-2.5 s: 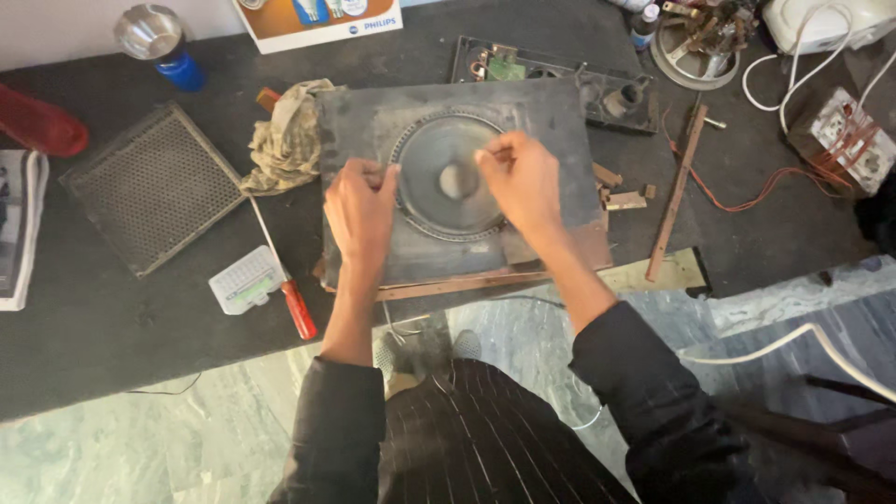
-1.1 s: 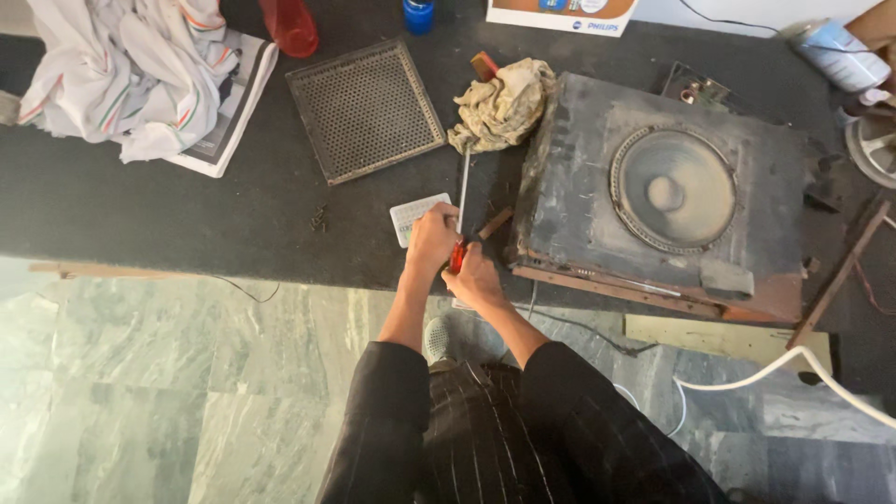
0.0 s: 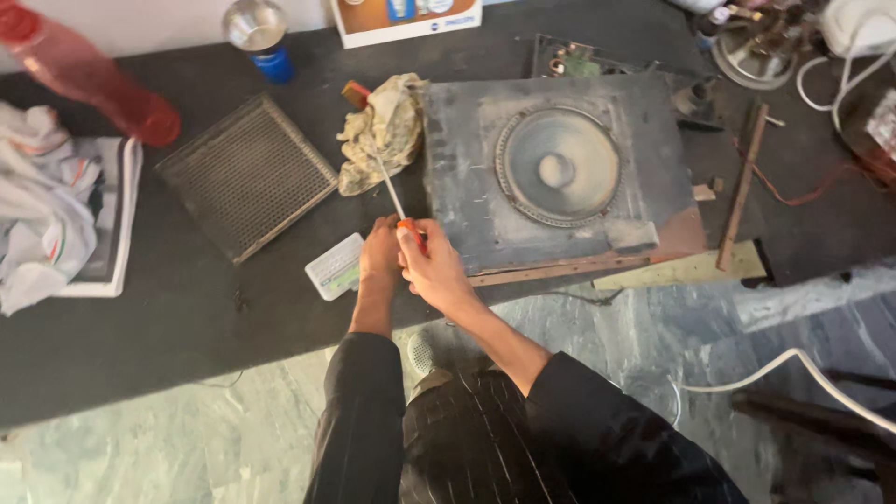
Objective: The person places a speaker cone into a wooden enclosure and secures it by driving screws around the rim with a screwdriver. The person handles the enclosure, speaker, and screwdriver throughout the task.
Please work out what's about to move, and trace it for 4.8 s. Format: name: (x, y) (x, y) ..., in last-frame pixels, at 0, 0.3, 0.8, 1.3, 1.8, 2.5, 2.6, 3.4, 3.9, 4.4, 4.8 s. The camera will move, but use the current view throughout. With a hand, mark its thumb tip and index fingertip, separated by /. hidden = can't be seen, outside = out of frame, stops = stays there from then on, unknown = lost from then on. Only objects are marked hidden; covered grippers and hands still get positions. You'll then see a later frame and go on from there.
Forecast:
red-handled screwdriver: (402, 217) (414, 218) (420, 222) (392, 247) (393, 275) (402, 246) (402, 245) (397, 242) (466, 232) (569, 233) (593, 240)
small clear plastic case with green label: (336, 267) (336, 267) (336, 267) (319, 284) (293, 297) (310, 285) stops
left hand: (407, 242)/(409, 228) (402, 238)/(402, 226) (392, 220)/(391, 217) (370, 266)/(361, 248) (348, 275)/(333, 253) (373, 215)/(376, 190) (375, 209)/(376, 198) (363, 172)/(363, 167) (414, 136)/(416, 135) (528, 119)/(528, 115) (543, 126)/(541, 125)
right hand: (403, 234)/(406, 234) (414, 230)/(421, 230) (416, 238)/(421, 238) (386, 261)/(392, 257) (385, 288)/(393, 285) (391, 255)/(398, 251) (392, 253)/(401, 247) (397, 259)/(403, 251) (470, 252)/(472, 243) (582, 262)/(580, 250) (610, 265)/(604, 248)

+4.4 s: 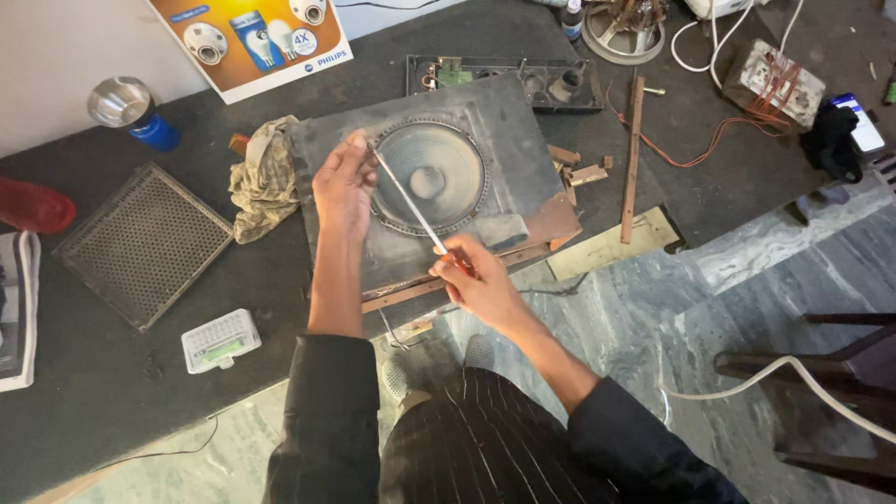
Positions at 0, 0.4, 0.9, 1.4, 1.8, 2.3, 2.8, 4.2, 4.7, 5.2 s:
red-handled screwdriver: (434, 238) (460, 240) (461, 237) (485, 219) (498, 185) (509, 133) (529, 91) (511, 102) (496, 109) (496, 98)
small dark screw: hidden (384, 146) (380, 153) (390, 160) (383, 172) (405, 192) (440, 192) (478, 195) (473, 202) hidden
left hand: (358, 141)/(363, 137) (374, 144)/(380, 143) (374, 147)/(376, 148) (378, 155)/(383, 154) (369, 169)/(370, 168) (392, 195)/(397, 191) (433, 198)/(433, 188) (479, 203)/(469, 190) stops
right hand: (439, 265)/(437, 254) (465, 262)/(461, 247) (465, 260)/(471, 239) (500, 249)/(496, 218) (554, 179)/(563, 169) (560, 93)/(566, 82) (577, 28)/(578, 1) (520, 43)/(532, 5) (490, 56)/(499, 19) (490, 47)/(500, 8)

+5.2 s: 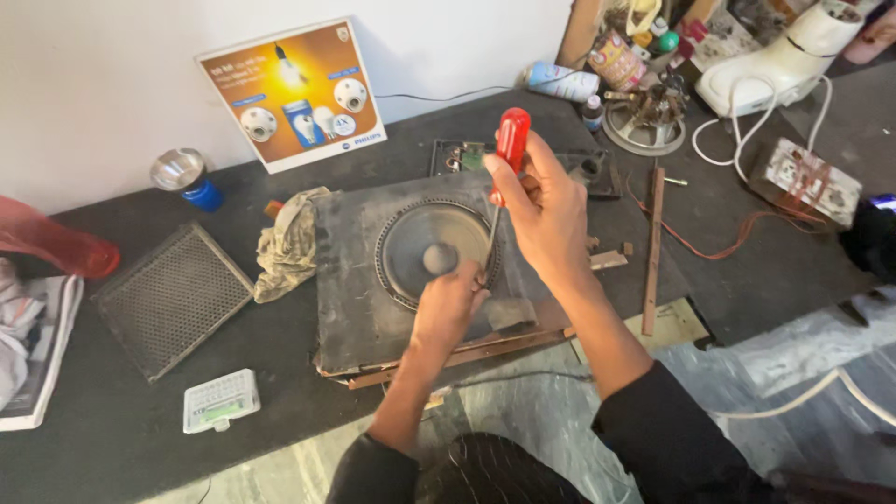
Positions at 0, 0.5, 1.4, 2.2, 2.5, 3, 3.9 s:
red-handled screwdriver: (497, 207) (500, 207) (493, 223) (522, 212) (552, 199) (551, 201) (547, 204)
left hand: (485, 294)/(477, 277) (486, 291)/(474, 281) (484, 295)/(473, 283) (484, 302)/(473, 290) (469, 291)/(463, 282) (467, 322)/(472, 304) (475, 299)/(473, 288)
right hand: (492, 165)/(503, 132) (499, 164)/(513, 134) (490, 182)/(496, 153) (542, 163)/(546, 137) (587, 153)/(594, 129) (590, 158)/(596, 132) (587, 163)/(591, 137)

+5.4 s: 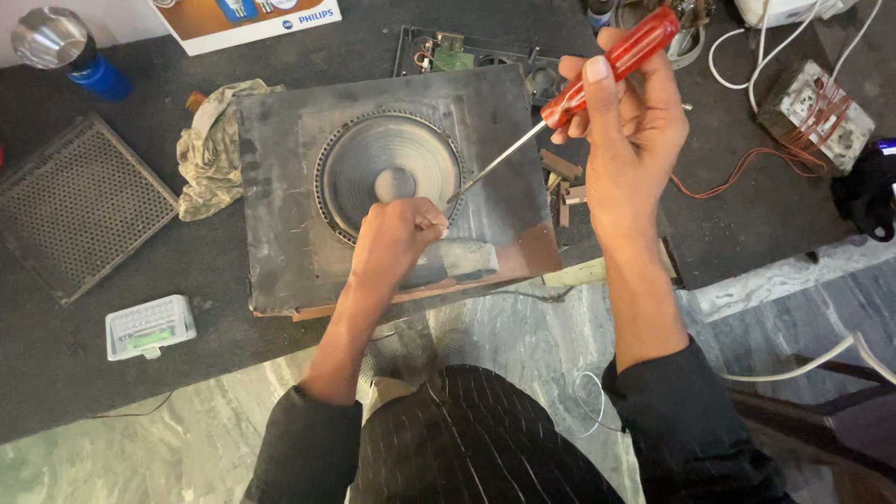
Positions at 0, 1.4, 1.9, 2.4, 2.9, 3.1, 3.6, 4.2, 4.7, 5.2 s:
red-handled screwdriver: (540, 127) (472, 134) (464, 124) (455, 116) (454, 118) (459, 114) (389, 142) (320, 157) (322, 152) (338, 157)
small dark screw: hidden (333, 197) (317, 188) (317, 189) (325, 187) (330, 190) (346, 209) stops
left hand: (441, 228)/(441, 218) (322, 211)/(327, 194) (296, 198)/(308, 180) (298, 196)/(311, 181) (316, 197)/(311, 175) (317, 199)/(322, 180) (347, 214)/(339, 195) stops
right hand: (601, 70)/(605, 41) (565, 89)/(562, 57) (556, 79)/(552, 61) (541, 65)/(542, 46) (533, 58)/(535, 55) (539, 57)/(540, 57) (425, 85)/(432, 54) (316, 98)/(327, 59) (327, 92)/(334, 58) (348, 97)/(355, 62)

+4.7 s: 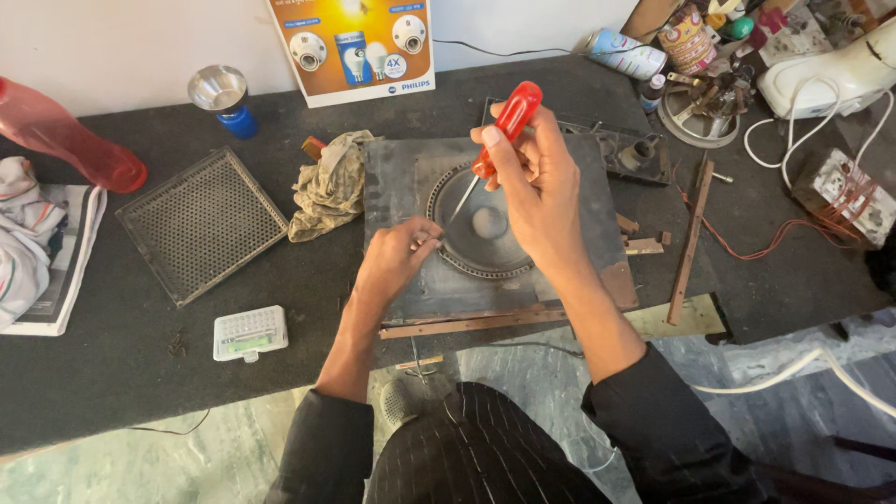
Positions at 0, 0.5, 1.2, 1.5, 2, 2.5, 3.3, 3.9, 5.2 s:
red-handled screwdriver: (475, 179) (485, 184) (492, 181) (495, 173) (527, 155) (531, 156) (527, 152) (526, 151) (542, 171)
left hand: (437, 243)/(434, 228) (442, 245)/(438, 229) (441, 251)/(444, 235) (431, 239)/(434, 223) (432, 263)/(438, 248) (430, 265)/(436, 250) (431, 257)/(437, 244) (425, 258)/(434, 243) (417, 240)/(424, 229)
right hand: (493, 136)/(496, 113) (508, 140)/(509, 117) (518, 139)/(521, 115) (530, 135)/(534, 113) (577, 120)/(581, 99) (581, 121)/(584, 102) (578, 116)/(581, 96) (580, 115)/(581, 98) (599, 133)/(599, 115)

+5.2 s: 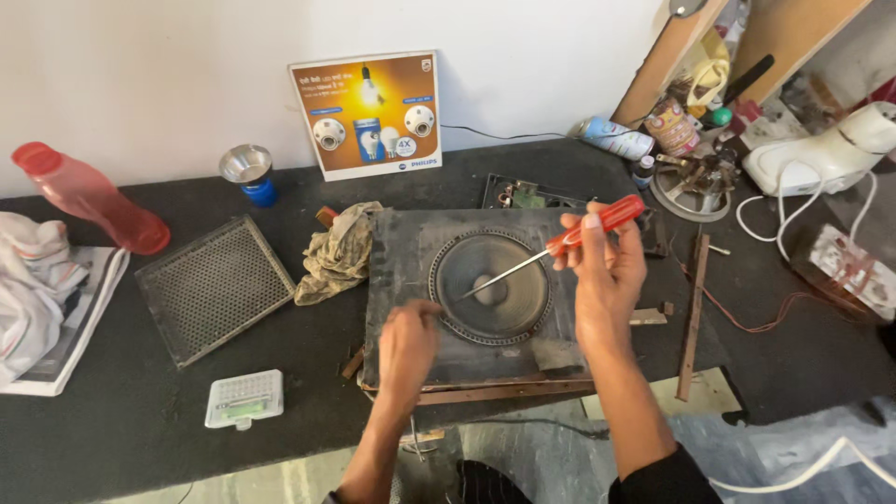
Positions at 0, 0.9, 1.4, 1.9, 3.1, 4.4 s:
red-handled screwdriver: (542, 255) (475, 278) (461, 274) (459, 274) (472, 264) (506, 257)
left hand: (425, 313)/(432, 303) (441, 319)/(447, 306) (430, 319)/(440, 308) (439, 321)/(443, 309) (434, 318)/(436, 308) (443, 327)/(439, 318)
right hand: (592, 223)/(591, 207) (492, 249)/(496, 224) (475, 241)/(473, 215) (470, 241)/(471, 216) (490, 232)/(486, 198) (532, 225)/(530, 202)

